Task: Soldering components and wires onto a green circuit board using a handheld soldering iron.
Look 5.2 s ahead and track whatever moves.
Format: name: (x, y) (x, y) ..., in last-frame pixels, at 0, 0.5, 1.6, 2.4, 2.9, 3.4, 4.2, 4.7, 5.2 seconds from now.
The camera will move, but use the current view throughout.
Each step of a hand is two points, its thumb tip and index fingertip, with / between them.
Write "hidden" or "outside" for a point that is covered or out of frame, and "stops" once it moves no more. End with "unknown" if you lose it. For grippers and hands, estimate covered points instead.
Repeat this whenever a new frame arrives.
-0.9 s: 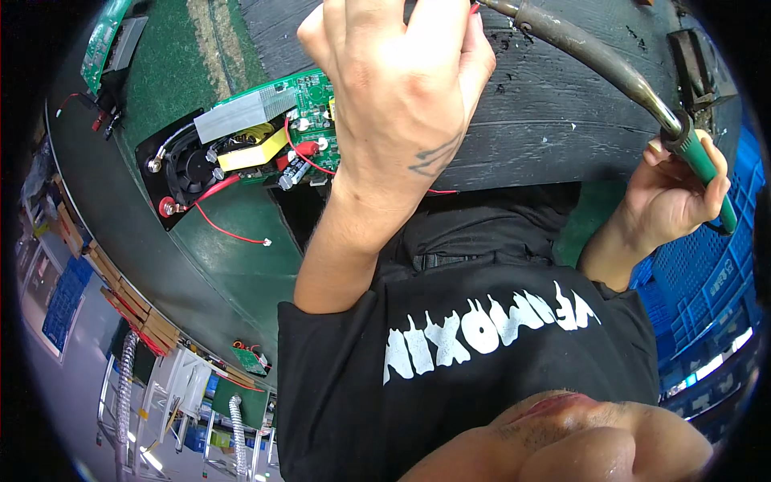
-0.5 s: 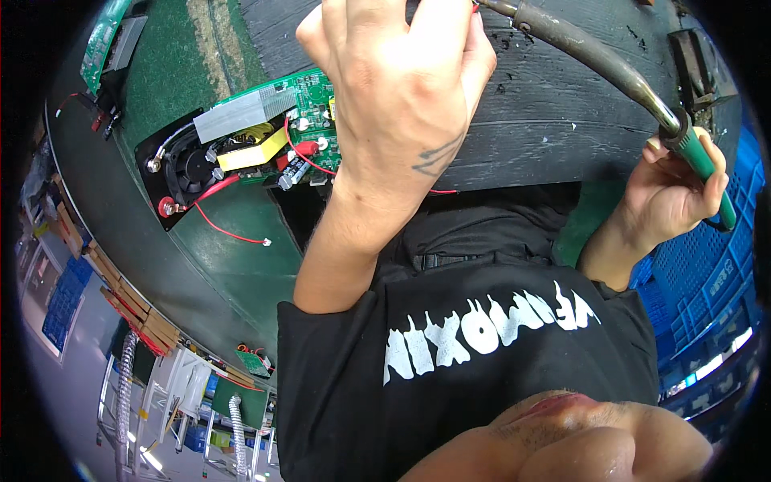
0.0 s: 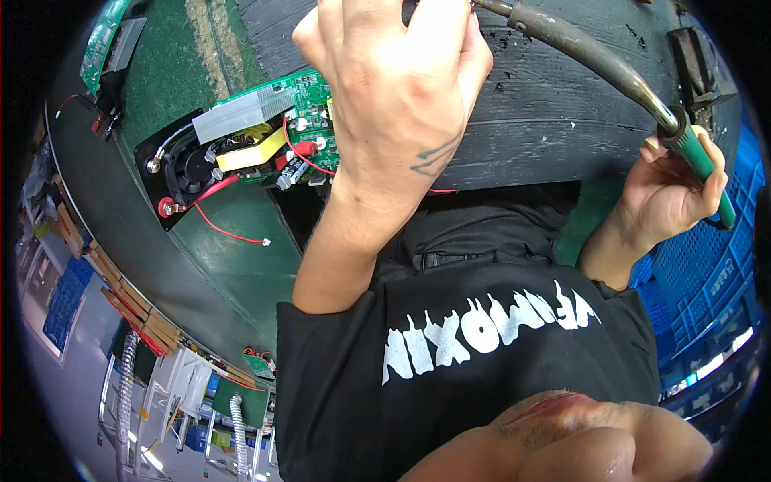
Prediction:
green-handled soldering iron: (646, 95) (656, 101) (674, 92) (668, 48) hidden hidden hidden (666, 19) (659, 48)
green circuit board with fan and wires: (301, 127) (300, 127) (291, 136) (269, 224) (211, 339) (248, 363) stops
green circuit board with fan and wires: (258, 363) (258, 363) (258, 363) (258, 363) (258, 363) (258, 363) (276, 392) (280, 433) (141, 338)
left hand: (483, 10)/outside (496, 8)/outside (476, 8)/outside (227, 144)/(214, 137) (181, 287)/(174, 289) (263, 374)/(273, 379) (272, 429)/(276, 427) (242, 480)/(254, 481) (132, 424)/(146, 429)
right hand: (722, 194)/(697, 134) (730, 206)/(709, 143) (718, 165)/(702, 134) (710, 115)/(693, 87) unknown

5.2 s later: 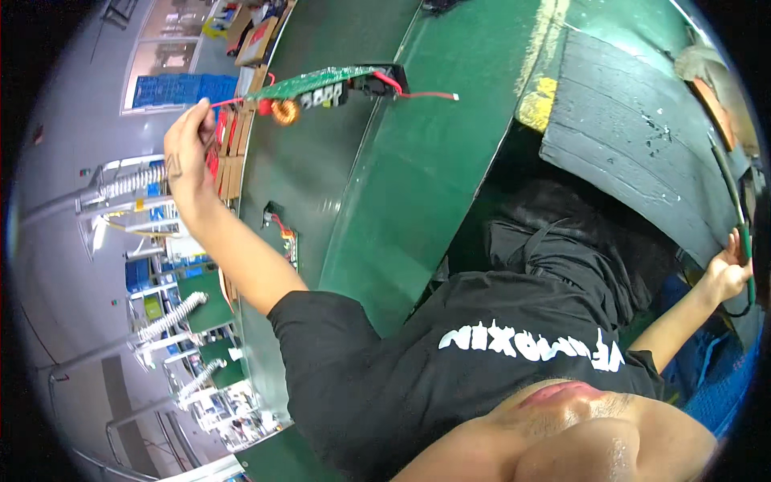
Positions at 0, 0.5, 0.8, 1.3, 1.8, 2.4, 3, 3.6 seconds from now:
green circuit board with fan and wires: (323, 87) (325, 80) (374, 51) (522, 52) (515, 89) (515, 112) (547, 83) (598, 79)
left hand: (205, 105)/(205, 125) (204, 66)/(198, 93) (269, 9)/(256, 41) (522, 4)/(510, 31) (469, 0)/(479, 16) (500, 150)/(493, 80) (512, 86)/(521, 53) (578, 83)/(576, 90)
right hand: (751, 257)/(746, 237) (747, 275)/(744, 253) (745, 273)/(742, 252) stops

